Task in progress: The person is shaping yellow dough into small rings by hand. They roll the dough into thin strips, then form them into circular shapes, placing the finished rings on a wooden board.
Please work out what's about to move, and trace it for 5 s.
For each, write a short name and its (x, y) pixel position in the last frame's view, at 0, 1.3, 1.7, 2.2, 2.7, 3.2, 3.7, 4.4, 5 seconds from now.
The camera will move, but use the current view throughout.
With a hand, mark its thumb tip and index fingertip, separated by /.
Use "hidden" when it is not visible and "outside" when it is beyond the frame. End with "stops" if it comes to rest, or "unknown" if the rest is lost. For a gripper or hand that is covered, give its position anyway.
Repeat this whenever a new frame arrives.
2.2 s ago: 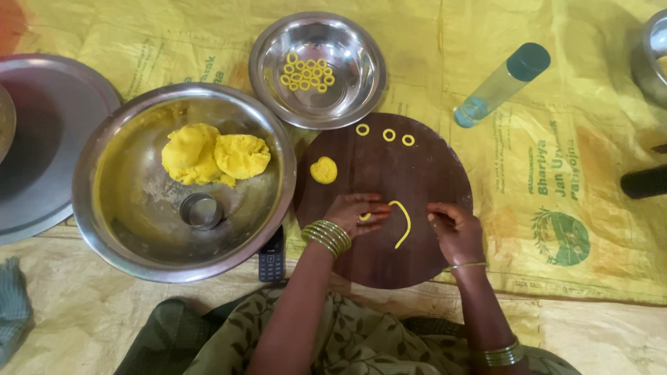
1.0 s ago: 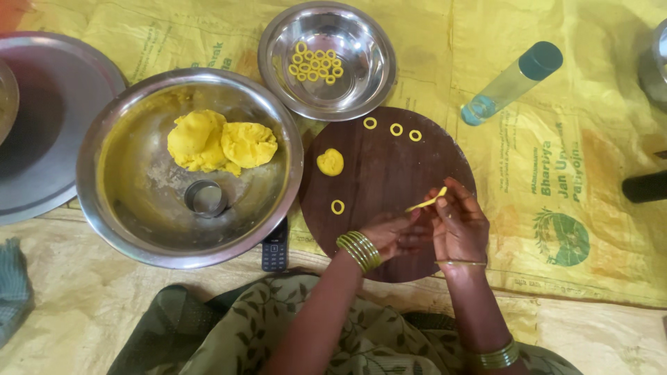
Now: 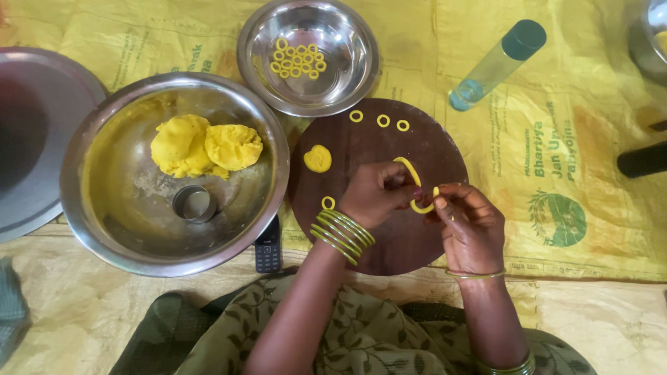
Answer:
yellow dough strip: (416, 185) (413, 196) (381, 224) (377, 230) (376, 219) (391, 212) (401, 221) stops
left hand: (417, 190)/(415, 187) (408, 209)/(405, 200) (378, 214)/(375, 206) (378, 217)/(372, 145) (370, 211)/(370, 142) (380, 201)/(368, 139) (418, 202)/(398, 152) (406, 208)/(394, 151) (413, 216)/(398, 148)
right hand: (442, 202)/(442, 190) (428, 209)/(427, 198) (393, 228)/(396, 187) (382, 224)/(379, 198) (380, 226)/(378, 207) (399, 215)/(393, 202) (424, 208)/(428, 194) (424, 218)/(424, 202) (423, 215)/(427, 203)

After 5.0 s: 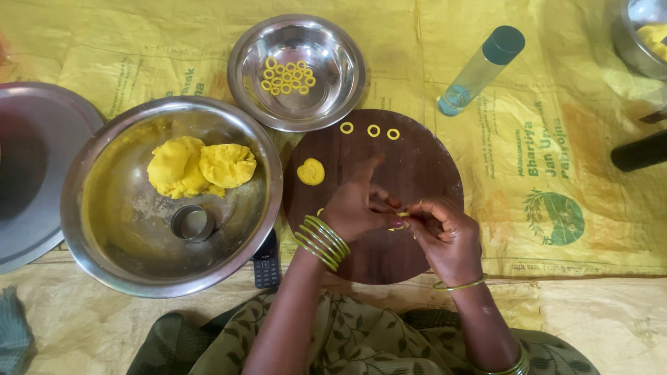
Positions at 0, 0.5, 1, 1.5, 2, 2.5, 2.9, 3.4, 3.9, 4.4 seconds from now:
left hand: (397, 223)/(380, 158) (390, 213)/(375, 154) (388, 217)/(373, 153) (385, 219)/(376, 156) (386, 216)/(376, 159) (387, 214)/(378, 159) (387, 214)/(373, 157) (388, 214)/(373, 155) (387, 214)/(376, 158) (382, 216)/(385, 167)
right hand: (407, 221)/(410, 210) (409, 220)/(403, 203) (408, 219)/(402, 206) (405, 222)/(398, 210) (403, 224)/(396, 210) (403, 226)/(398, 207) (405, 223)/(400, 208) stops

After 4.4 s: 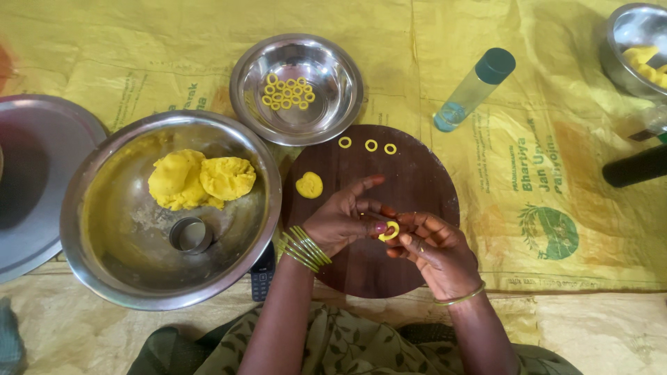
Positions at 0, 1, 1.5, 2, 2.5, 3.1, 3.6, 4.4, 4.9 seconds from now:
yellow dough ring: (389, 230) (386, 232) (385, 228) (384, 226) (383, 224) (365, 223) (378, 230) (376, 229) (409, 217)
left hand: (380, 227)/(383, 179) (378, 223)/(379, 179) (373, 212)/(376, 189) (398, 204)/(374, 180) (368, 189)/(369, 186) (332, 183)/(389, 182) (340, 183)/(407, 191) (336, 180)/(403, 183) (389, 202)/(403, 205)
right hand: (408, 237)/(400, 221) (403, 232)/(397, 220) (403, 230)/(399, 218) (410, 212)/(387, 212) (415, 208)/(378, 214) (409, 226)/(404, 196) (378, 247)/(378, 216) (380, 243)/(379, 232) (426, 220)/(419, 215)

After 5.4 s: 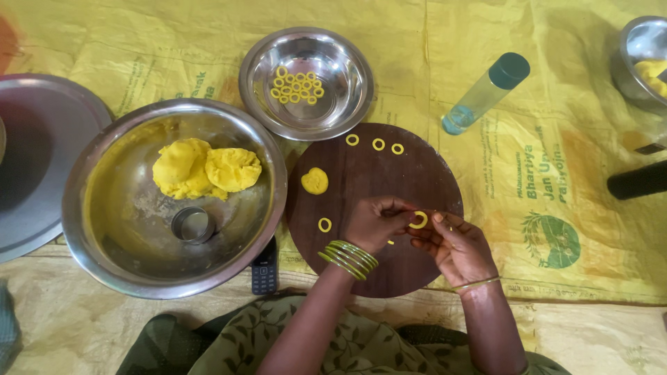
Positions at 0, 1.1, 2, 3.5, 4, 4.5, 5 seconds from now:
yellow dough strip: (391, 243) (391, 243) (391, 243) (391, 243) (391, 243) (387, 207) (419, 213)
yellow dough ring: (418, 220) (395, 218) (391, 134) stops
yellow dough ring: (324, 224) (324, 224) (324, 224) (410, 141) stops
left hand: (412, 213)/(415, 209) (377, 263)/(369, 253) (376, 261)/(362, 239) (386, 275)/(367, 259) (380, 269)/(368, 250) (399, 282)/(400, 280) (407, 213)/(419, 208)
right hand: (440, 218)/(427, 214) (403, 214)/(397, 216) (340, 198)/(336, 194) (422, 143)/(418, 140) (377, 213)/(378, 208) (400, 208)/(398, 206) (443, 222)/(435, 214)

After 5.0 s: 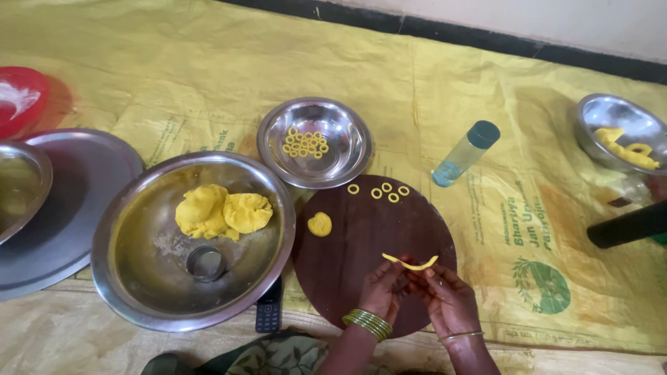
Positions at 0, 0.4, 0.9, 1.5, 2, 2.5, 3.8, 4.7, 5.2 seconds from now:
yellow dough strip: (411, 266) (409, 269) (391, 260) (408, 269) (406, 270) (404, 272) (405, 274) (406, 280) (401, 291)
left hand: (398, 264)/(409, 259) (399, 263)/(407, 257) (389, 262)/(394, 254) (395, 262)/(396, 257) (391, 259)/(396, 253) (392, 256)/(394, 249) (400, 266)/(403, 259) (403, 272)/(403, 265) (398, 284)/(390, 247)
right hand: (431, 273)/(424, 265) (437, 272)/(430, 263) (431, 279)/(428, 264) (428, 274)/(421, 266) (430, 272)/(424, 263) (423, 274)/(423, 263) (417, 279)/(413, 271) (415, 280)/(411, 274) (410, 288)/(405, 271)

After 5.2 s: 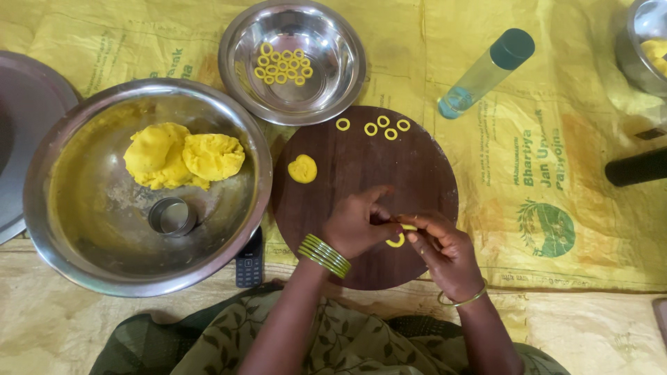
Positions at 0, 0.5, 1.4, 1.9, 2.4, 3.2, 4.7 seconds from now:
yellow dough strip: (398, 237) (389, 243) (408, 227) (405, 224) (403, 233) stops
left hand: (395, 232)/(388, 188) (390, 233)/(388, 194) (409, 218)/(397, 190) (402, 213)/(403, 211) (404, 223)/(403, 216) (399, 227)/(396, 201) (395, 229)/(386, 205)
right hand: (409, 236)/(404, 218) (406, 244)/(405, 232) (415, 227)/(417, 215) (414, 224)/(415, 216) (411, 226)/(414, 218) (410, 232)/(407, 219) (406, 236)/(404, 220)

